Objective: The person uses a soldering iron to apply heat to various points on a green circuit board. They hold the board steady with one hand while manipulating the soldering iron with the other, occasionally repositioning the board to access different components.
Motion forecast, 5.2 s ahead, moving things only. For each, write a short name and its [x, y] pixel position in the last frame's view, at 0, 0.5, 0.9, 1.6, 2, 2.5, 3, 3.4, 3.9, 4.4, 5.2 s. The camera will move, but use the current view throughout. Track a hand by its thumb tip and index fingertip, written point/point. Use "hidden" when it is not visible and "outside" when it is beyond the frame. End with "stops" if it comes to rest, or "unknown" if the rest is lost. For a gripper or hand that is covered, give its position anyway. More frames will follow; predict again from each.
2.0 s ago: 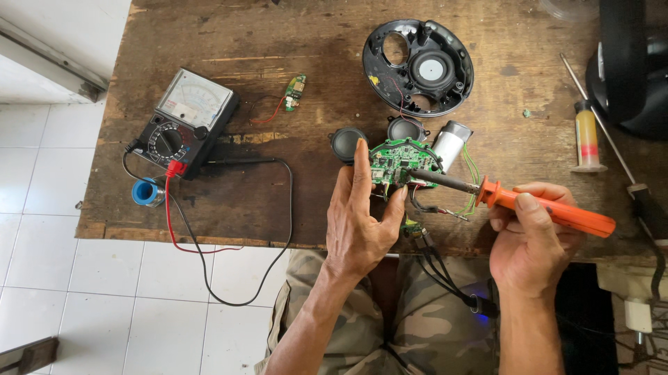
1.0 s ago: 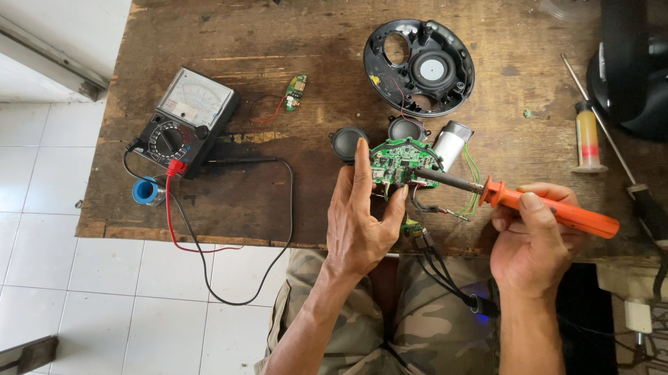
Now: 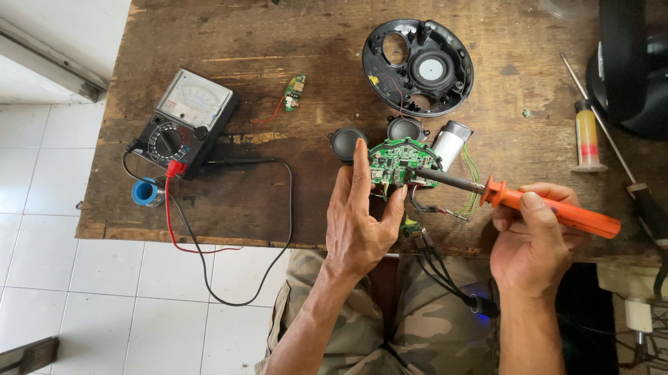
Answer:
left hand: [402, 191]/[359, 141] [402, 189]/[356, 139] [400, 185]/[354, 138] [399, 185]/[367, 142] [398, 185]/[367, 141] [397, 185]/[369, 143] [395, 185]/[372, 144] [395, 183]/[372, 145] [395, 184]/[368, 144] stops
right hand: [531, 198]/[530, 196] [539, 198]/[535, 195] [537, 199]/[537, 195] [532, 198]/[533, 197] [532, 198]/[533, 196] [533, 198]/[532, 196] [536, 195]/[536, 199] [539, 194]/[536, 202] [531, 223]/[532, 205] [524, 228]/[524, 208] [520, 227]/[522, 207]

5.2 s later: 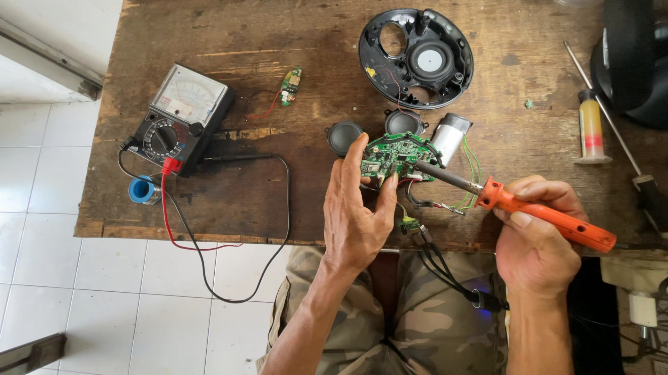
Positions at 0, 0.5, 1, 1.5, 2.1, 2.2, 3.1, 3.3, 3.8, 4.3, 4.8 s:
orange-handled soldering iron: [511, 203] [511, 203] [511, 204] [511, 203] [511, 203] [510, 203] [512, 200] [513, 199] [518, 188] [515, 190] [509, 189]
left hand: [394, 178]/[363, 137] [393, 179]/[365, 137] [394, 179]/[365, 138] [393, 178]/[364, 137] [394, 180]/[363, 136] [394, 178]/[363, 137] [390, 178]/[355, 143] [385, 177]/[356, 144] [380, 175]/[350, 144] [383, 177]/[352, 147] [384, 178]/[354, 149]
right hand: [521, 221]/[522, 200] [521, 222]/[521, 202] [523, 222]/[523, 202] [522, 222]/[523, 200] [522, 222]/[523, 202] [521, 221]/[522, 201] [521, 222]/[527, 200] [527, 210]/[524, 193] [532, 186]/[527, 187] [533, 183]/[528, 185] [525, 184]/[523, 185]

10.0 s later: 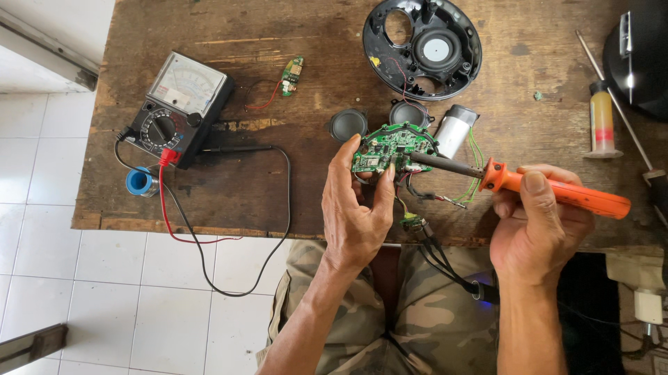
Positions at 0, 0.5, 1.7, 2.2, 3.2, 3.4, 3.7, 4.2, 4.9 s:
right hand: [532, 176]/[529, 178] [532, 178]/[528, 178] [531, 177]/[529, 179] [530, 179]/[526, 179] [530, 178]/[526, 180] [530, 178]/[526, 180] [529, 178]/[527, 179] [528, 178]/[524, 180] [556, 177]/[542, 179]

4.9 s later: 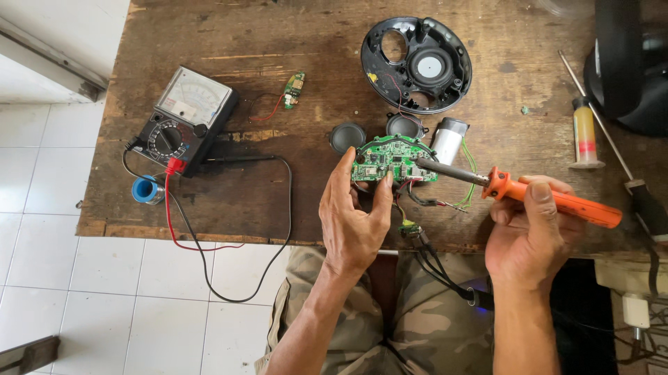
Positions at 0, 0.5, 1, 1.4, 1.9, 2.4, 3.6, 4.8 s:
right hand: [541, 186]/[529, 188] [519, 185]/[513, 187] [518, 186]/[513, 188] [516, 186]/[513, 187] [526, 186]/[521, 190] stops

